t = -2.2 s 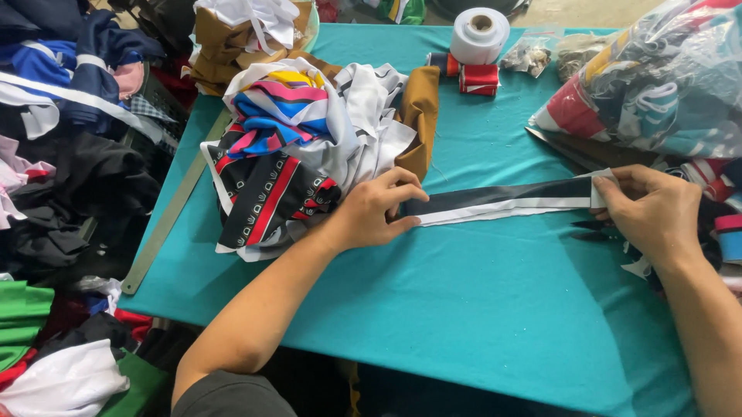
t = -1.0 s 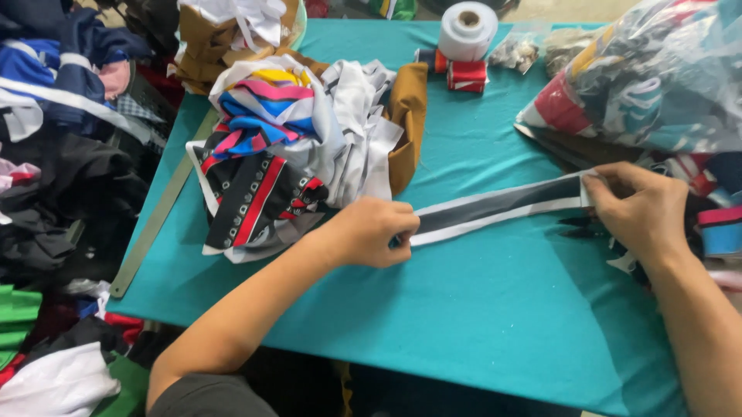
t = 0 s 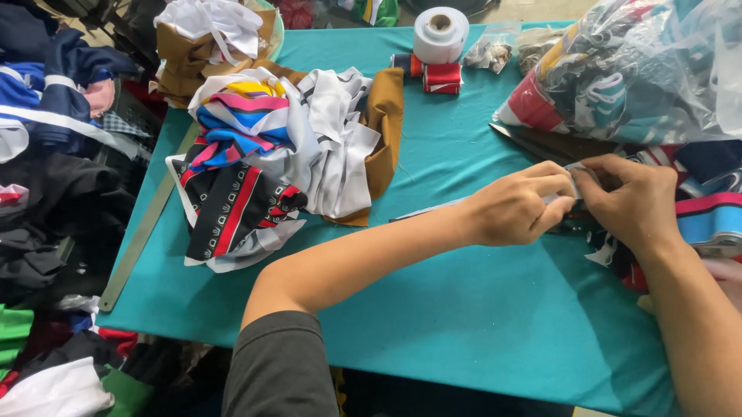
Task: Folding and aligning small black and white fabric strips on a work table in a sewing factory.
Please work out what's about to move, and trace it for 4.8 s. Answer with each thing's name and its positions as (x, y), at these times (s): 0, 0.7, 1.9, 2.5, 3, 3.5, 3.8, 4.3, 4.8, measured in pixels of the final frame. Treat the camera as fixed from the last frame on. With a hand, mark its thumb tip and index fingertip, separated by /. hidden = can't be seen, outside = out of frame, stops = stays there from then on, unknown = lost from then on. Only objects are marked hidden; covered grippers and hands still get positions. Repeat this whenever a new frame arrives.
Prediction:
black and white fabric strip: (431, 210) (472, 205) (524, 197) (493, 204) (445, 216) (409, 229) (404, 234) (438, 217) (437, 219)
left hand: (572, 205)/(542, 219) (561, 223)/(610, 218) (495, 262)/(513, 203) (426, 242)/(445, 226) (398, 208)/(413, 203) (399, 188)/(410, 186) (398, 189)/(409, 186) (416, 247)/(425, 217) (410, 236)/(418, 220)
right hand: (580, 169)/(581, 168) (581, 165)/(584, 163) (581, 166)/(582, 167) (572, 167)/(576, 163) (473, 184)/(480, 184) (416, 211)/(419, 212) (402, 221)/(409, 221) (497, 204)/(476, 184) (476, 226)/(472, 208)

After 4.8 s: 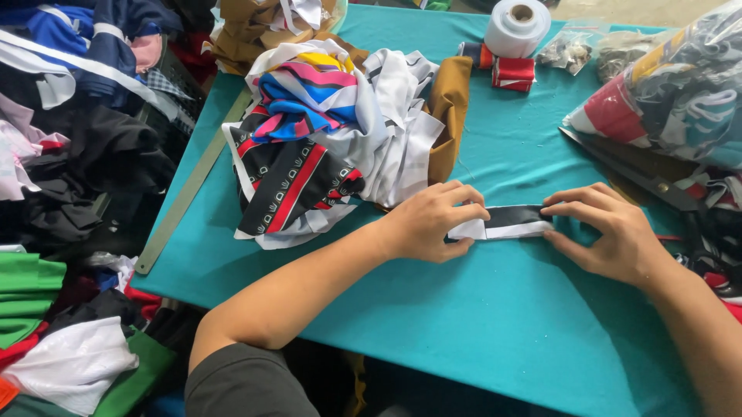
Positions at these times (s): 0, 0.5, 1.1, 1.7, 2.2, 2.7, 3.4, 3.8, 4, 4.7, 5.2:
black and white fabric strip: (503, 222) (506, 223) (505, 225) (513, 224) (518, 229) (524, 230) (548, 230) (578, 221) (576, 207) (561, 217) (556, 218)
left hand: (471, 236)/(485, 220) (471, 238)/(474, 228) (471, 223)/(480, 202) (469, 225)/(468, 212) (473, 232)/(476, 217) (481, 241)/(475, 228) (540, 254)/(524, 239) (580, 275)/(625, 235) (551, 285)/(583, 233) (527, 233)/(533, 236) (520, 229)/(533, 231)
right hand: (544, 235)/(541, 214) (554, 232)/(546, 220) (549, 226)/(553, 218) (561, 219)/(562, 215) (566, 216)/(563, 211) (568, 215)/(567, 210) (567, 216)/(567, 215) (605, 202)/(600, 197) (607, 195)/(602, 191) (600, 198)/(597, 194) (584, 200)/(586, 189)

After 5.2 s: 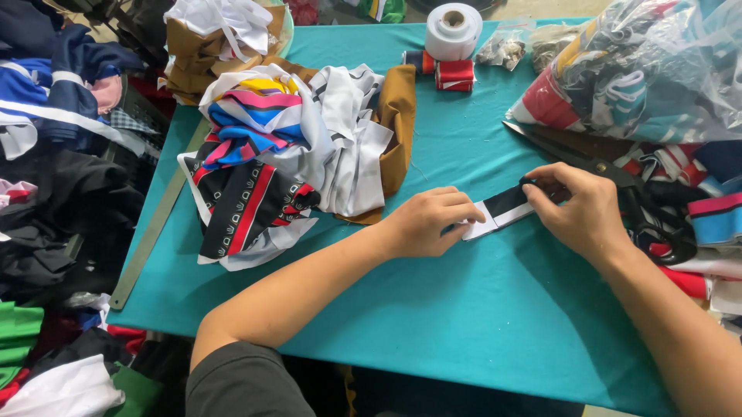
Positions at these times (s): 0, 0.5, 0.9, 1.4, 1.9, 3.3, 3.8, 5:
black and white fabric strip: (501, 208) (471, 220) (467, 220) (470, 223) (468, 225) (484, 219) stops
left hand: (469, 223)/(479, 224) (465, 225)/(478, 196) (464, 227)/(477, 198) (460, 225)/(473, 195) (457, 223)/(471, 213) (472, 238)/(458, 233) (476, 239)/(483, 204) (467, 222)/(471, 224)
right hand: (526, 188)/(526, 178) (483, 217)/(486, 211) (477, 217)/(480, 212) (480, 214)/(484, 206) (482, 222)/(478, 215) (497, 213)/(503, 204) (496, 207)/(504, 204) (486, 229)/(480, 210)

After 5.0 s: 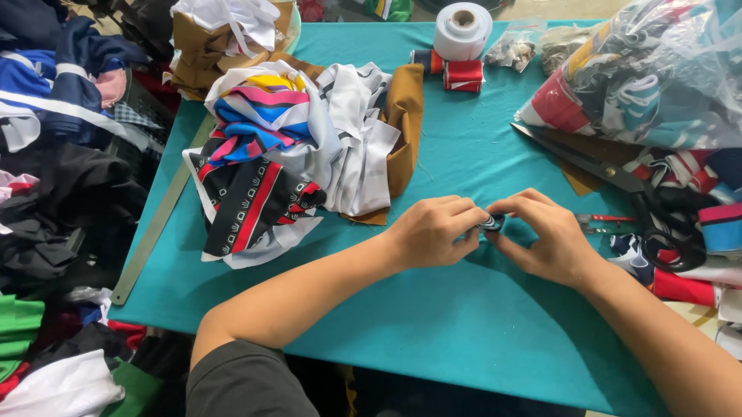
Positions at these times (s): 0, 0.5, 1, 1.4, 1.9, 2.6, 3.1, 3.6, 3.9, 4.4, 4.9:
right hand: (492, 231)/(487, 211) (498, 233)/(495, 227) (502, 228)/(500, 229) (499, 230)/(503, 226) (496, 228)/(489, 216) (483, 237)/(477, 228) (490, 222)/(482, 220) (489, 221)/(478, 217) (491, 227)/(481, 218) (492, 224)/(481, 217) (497, 226)/(490, 214)

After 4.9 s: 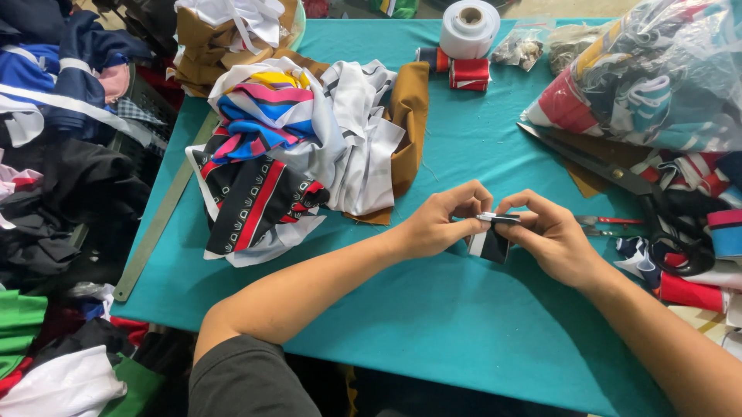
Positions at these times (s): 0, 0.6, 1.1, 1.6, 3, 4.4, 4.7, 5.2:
black and white fabric strip: (492, 234) (491, 234) (490, 236) (490, 231) (491, 222) (495, 216) (488, 210) (503, 230)
left hand: (486, 222)/(484, 215) (479, 219)/(484, 212) (483, 223)/(484, 217) (481, 225)/(477, 213) (483, 217)/(484, 209) (490, 226)/(484, 222) (486, 226)/(477, 224) (492, 244)/(479, 239)
right hand: (502, 227)/(496, 215) (506, 224)/(494, 216) (505, 225)/(490, 221) (496, 222)/(488, 221) (504, 218)/(490, 210) (499, 225)/(494, 209) (500, 218)/(491, 211) (512, 242)/(503, 228)

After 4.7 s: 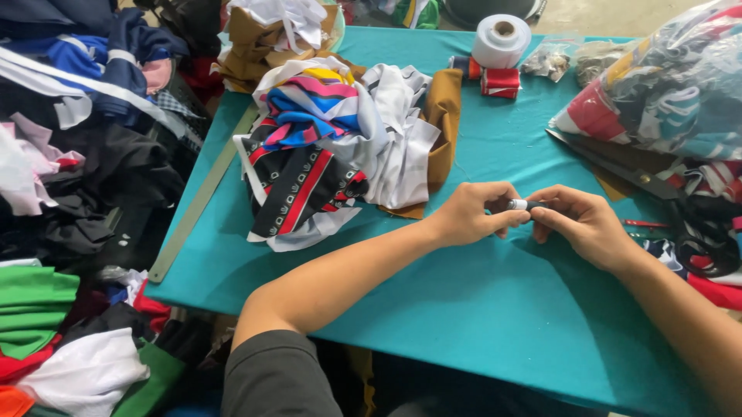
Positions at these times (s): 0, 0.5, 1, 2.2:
black and white fabric strip: (525, 205) (540, 224) (695, 253) hidden
left hand: (526, 217)/(516, 217) (531, 235)/(518, 231) (538, 241)/(527, 237) (611, 248)/(585, 242)
right hand: (535, 214)/(525, 208) (547, 236)/(537, 224) (702, 275)/(737, 250) (677, 208)/(688, 191)

